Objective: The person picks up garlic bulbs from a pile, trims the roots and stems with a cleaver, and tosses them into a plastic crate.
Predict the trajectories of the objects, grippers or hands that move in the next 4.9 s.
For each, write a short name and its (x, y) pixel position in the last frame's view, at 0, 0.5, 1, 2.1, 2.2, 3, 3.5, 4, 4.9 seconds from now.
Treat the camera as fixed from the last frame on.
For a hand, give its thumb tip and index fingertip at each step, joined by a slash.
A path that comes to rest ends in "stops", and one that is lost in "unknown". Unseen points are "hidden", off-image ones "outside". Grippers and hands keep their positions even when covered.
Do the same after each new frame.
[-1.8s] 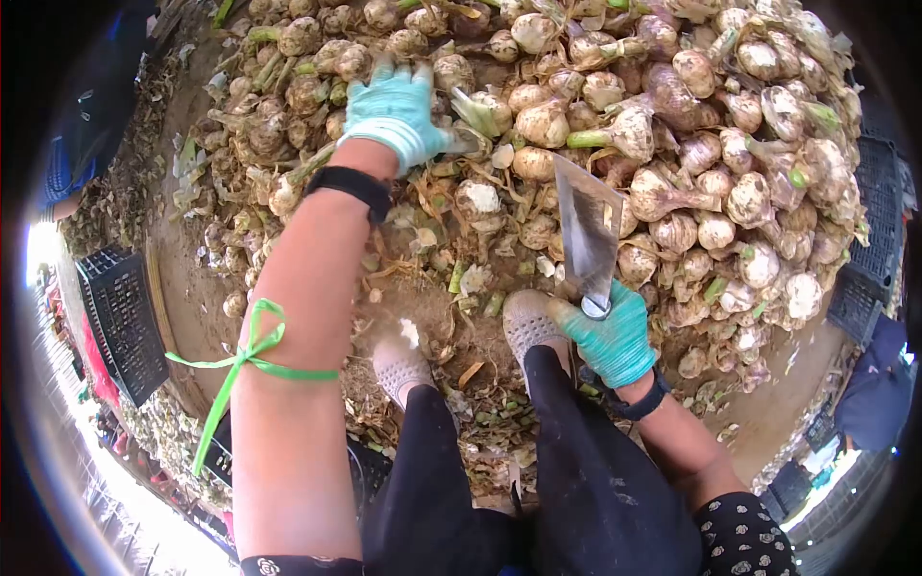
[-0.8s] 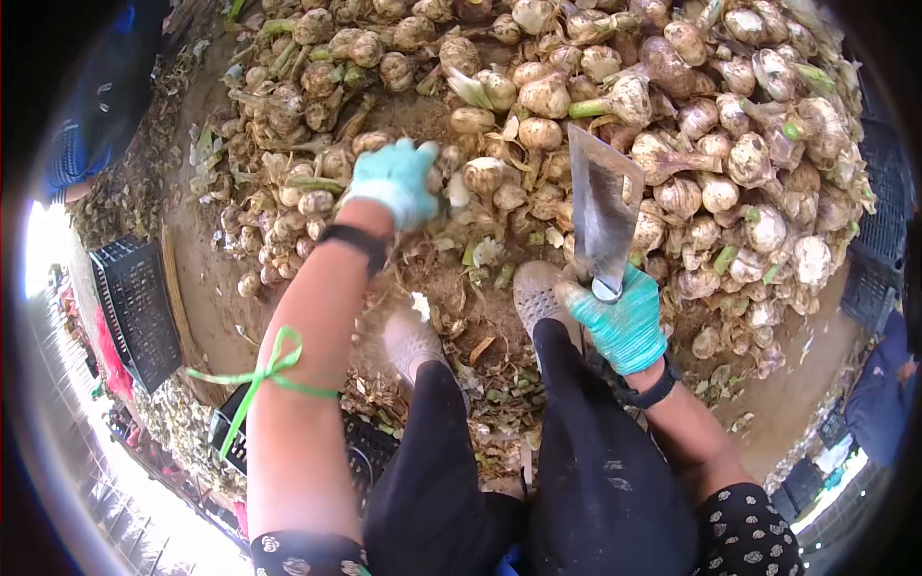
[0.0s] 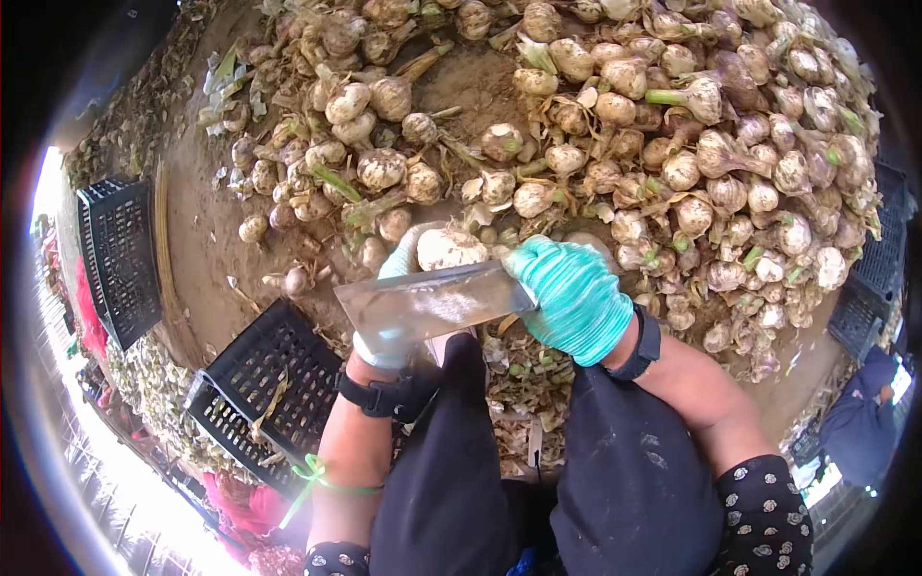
steel cleaver: (432, 302) (418, 323) (556, 210) (563, 172) (543, 172) (480, 273) (594, 158) (453, 301) (577, 156)
large white garlic bulb: (451, 251) (439, 263) (479, 313) (488, 284) (496, 276) (463, 291) hidden hidden hidden
dirty garlic bulb: (380, 168) (380, 168) (380, 168) (380, 168) (380, 168) (380, 168) (418, 191) (491, 237) (509, 249)
left hand: (443, 282)/(434, 237) (444, 271)/(441, 229) (526, 365)/(498, 277) (529, 332)/(484, 235) (540, 325)/(487, 225) (462, 305)/(455, 259) (433, 199)/(423, 135) (484, 265)/(483, 204) (509, 254)/(458, 203)
right hand: (521, 302)/(512, 263) (512, 296)/(499, 270) (549, 240)/(552, 231) (542, 260)/(552, 243) (531, 273)/(534, 268) (546, 272)/(544, 246) (586, 225)/(597, 214) (549, 291)/(547, 257) (539, 269)/(541, 249)

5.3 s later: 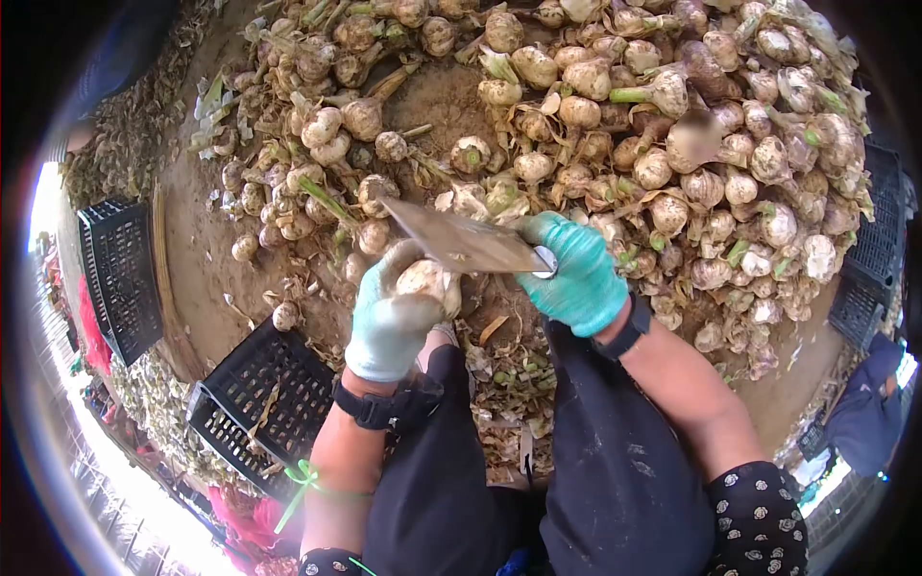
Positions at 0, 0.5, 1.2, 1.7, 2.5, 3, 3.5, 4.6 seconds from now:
steel cleaver: (464, 240) (558, 143) (410, 306) (422, 332) (469, 231) (576, 203) (554, 174) (448, 263)
garlic bulb with green stem: (377, 194) (401, 216) (430, 243) (434, 265) (459, 293) (578, 103) hidden hidden
garlic bulb with dry stem: (467, 199) (467, 199) (467, 199) (467, 199) (467, 199) (456, 209) (445, 219) (447, 277)
left hand: (421, 306)/(441, 239) (410, 202)/(373, 144) (455, 272)/(416, 215) (454, 282)/(430, 241) (438, 258)/(457, 243) (415, 201)/(426, 123) (443, 231)/(435, 189) (468, 289)/(457, 248)
right hand: (523, 255)/(519, 230) (541, 222)/(552, 204) (506, 293)/(488, 251) (501, 294)/(490, 264) (502, 298)/(507, 255) (568, 236)/(580, 221) (570, 243)/(581, 226) (521, 280)/(520, 249)

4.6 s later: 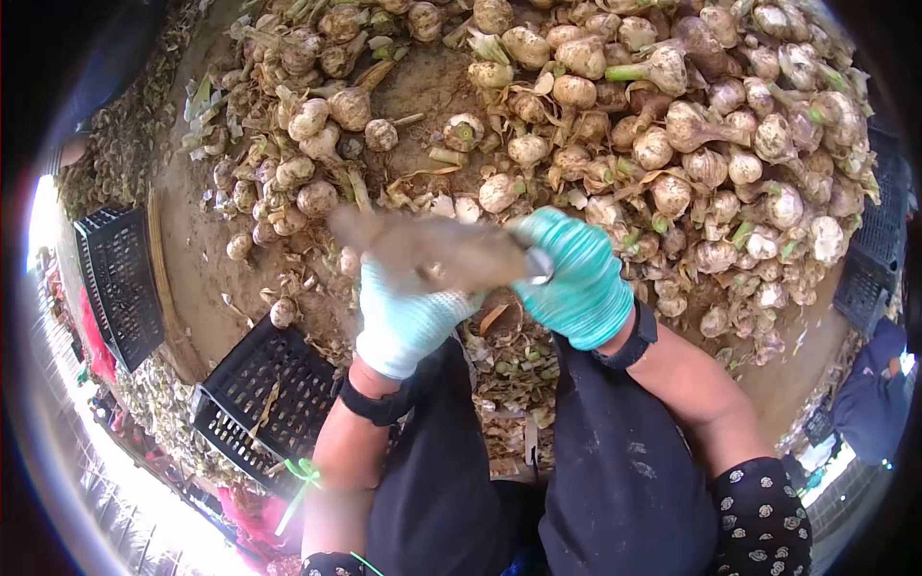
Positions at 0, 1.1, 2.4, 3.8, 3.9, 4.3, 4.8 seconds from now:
steel cleaver: (439, 252) (444, 205) (655, 153) (495, 161) (479, 163) (380, 329) (503, 145)
garlic bulb with long stem: hidden hidden hidden (384, 256) (384, 258) (391, 259) (423, 281)
left hand: (461, 278)/(449, 235) (433, 249)/(447, 239) (494, 194)/(497, 151) (376, 274)/(375, 234) (386, 279)/(370, 231) (409, 285)/(393, 226) (461, 315)/(431, 238)
right hand: (517, 267)/(515, 234) (490, 263)/(495, 236) (613, 220)/(617, 212) (486, 254)/(504, 238) (471, 257)/(489, 238) (471, 292)/(456, 268) (505, 223)/(516, 212)

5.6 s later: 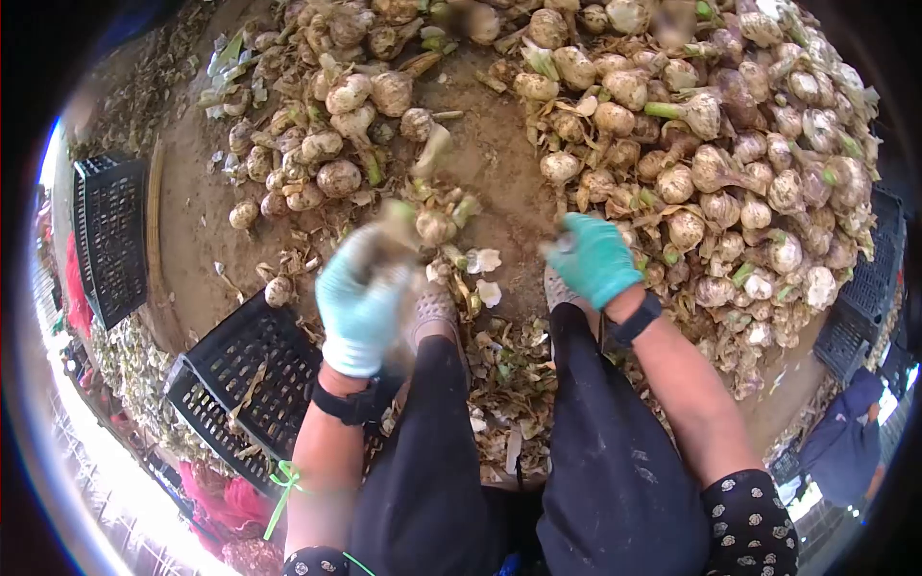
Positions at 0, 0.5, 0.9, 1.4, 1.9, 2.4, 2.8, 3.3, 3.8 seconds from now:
steel cleaver: (546, 177) (543, 188) (523, 190) (516, 198) (531, 191) (456, 228) (738, 192) (453, 241) (410, 300)
small garlic bulb: (361, 247) (361, 247) (320, 267) hidden hidden hidden hidden hidden hidden
small round garlic bulb: (279, 291) (279, 291) (279, 291) (279, 291) (295, 272) (443, 253) hidden hidden hidden
garlic bulb with short stem: (435, 226) (435, 226) (435, 226) (435, 226) (435, 226) hidden hidden hidden (422, 252)
left hand: (411, 256)/(407, 233) (368, 243)/(338, 252) (310, 282)/(309, 249) (188, 387)/(208, 343) (293, 285)/(286, 268) (435, 283)/(429, 220) (465, 204)/(429, 142) (443, 252)/(421, 223) (449, 273)/(435, 229)
right hand: (546, 250)/(553, 236) (532, 248)/(550, 231) (515, 255)/(532, 240) (514, 261)/(528, 246) (523, 254)/(537, 239) (497, 279)/(503, 257) (663, 207)/(656, 211) (515, 277)/(523, 247) (494, 289)/(486, 264)

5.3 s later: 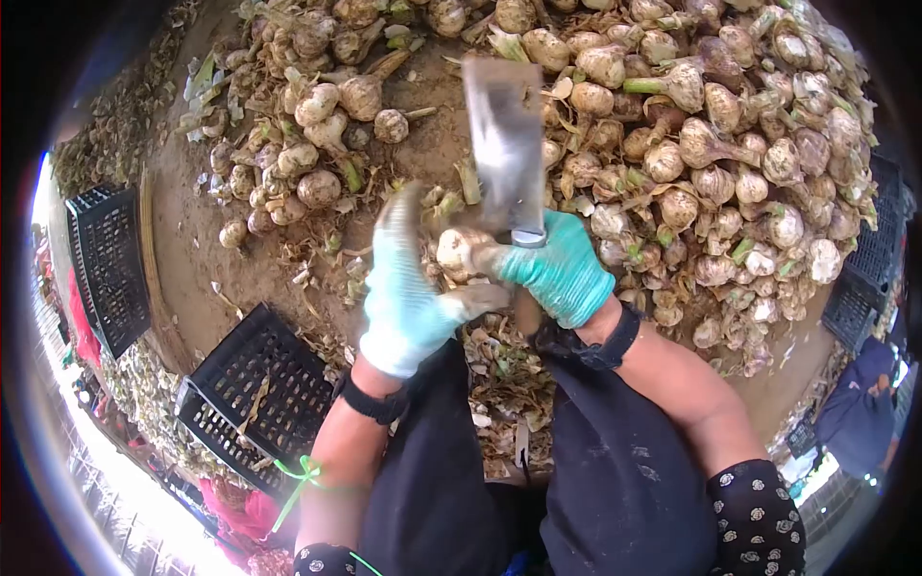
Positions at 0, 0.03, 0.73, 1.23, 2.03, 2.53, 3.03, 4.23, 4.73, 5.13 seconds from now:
steel cleaver: (506, 144) (511, 141) (528, 207) (504, 140) (419, 280) (416, 295) (432, 301) (537, 208) (578, 159) (553, 161)
garlic bulb with short stem: (462, 252) (462, 250) (457, 176) hidden hidden hidden hidden hidden hidden hidden
garlic bulb with thin stem: (390, 125) (390, 125) (390, 125) (404, 134) (436, 224) (440, 230) (433, 237) hidden hidden hidden
left hand: (480, 273)/(422, 196) (465, 263)/(407, 199) (365, 186)/(372, 155) (418, 147)/(390, 135) (455, 255)/(437, 198) (460, 253)/(443, 207) (448, 263)/(438, 227) (398, 236)/(402, 221) (464, 223)/(457, 165) (459, 351)/(460, 316)
right hand: (479, 254)/(480, 241) (477, 257)/(479, 240) (508, 233)/(525, 215) (504, 208)/(521, 196) (501, 271)/(496, 244) (502, 273)/(494, 248) (492, 269)/(479, 227) (528, 235)/(535, 215) (544, 223)/(554, 219) (528, 233)/(538, 225)

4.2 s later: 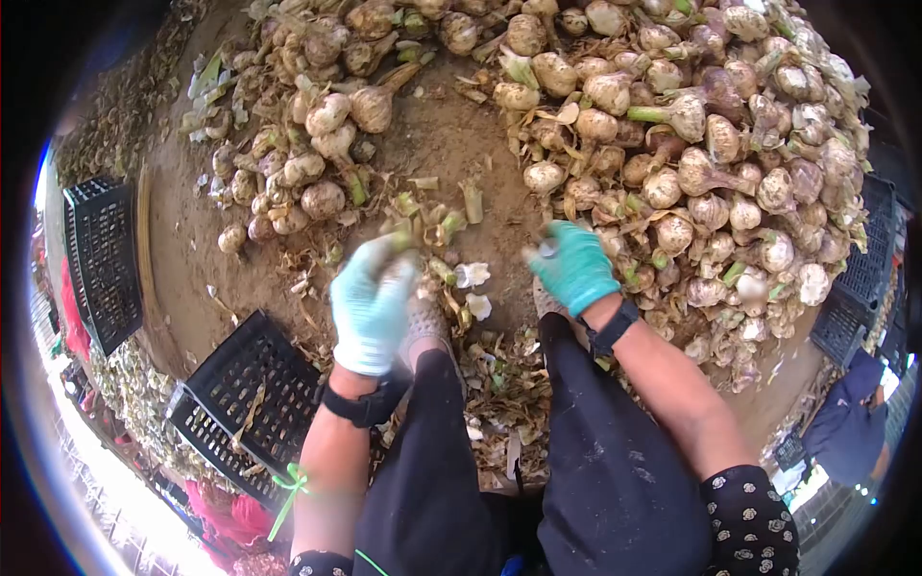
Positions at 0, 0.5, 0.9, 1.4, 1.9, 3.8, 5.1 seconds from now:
steel cleaver: (539, 230) (581, 184) (557, 185) (543, 186) (541, 189) (422, 325) (533, 170)
pale garlic bulb: hidden hidden hidden hidden hidden (438, 265) (453, 283)
left hand: (407, 255)/(410, 239) (467, 242)/(462, 185) (459, 367)/(461, 333) (275, 188)/(252, 183) (318, 214)/(285, 194) (405, 289)/(432, 261) (442, 319)/(420, 243)
right hand: (529, 257)/(536, 237) (545, 245)/(554, 241) (529, 254)/(539, 247) (525, 252)/(532, 242) (525, 250)/(533, 243) (496, 299)/(486, 276) (534, 233)/(543, 226)

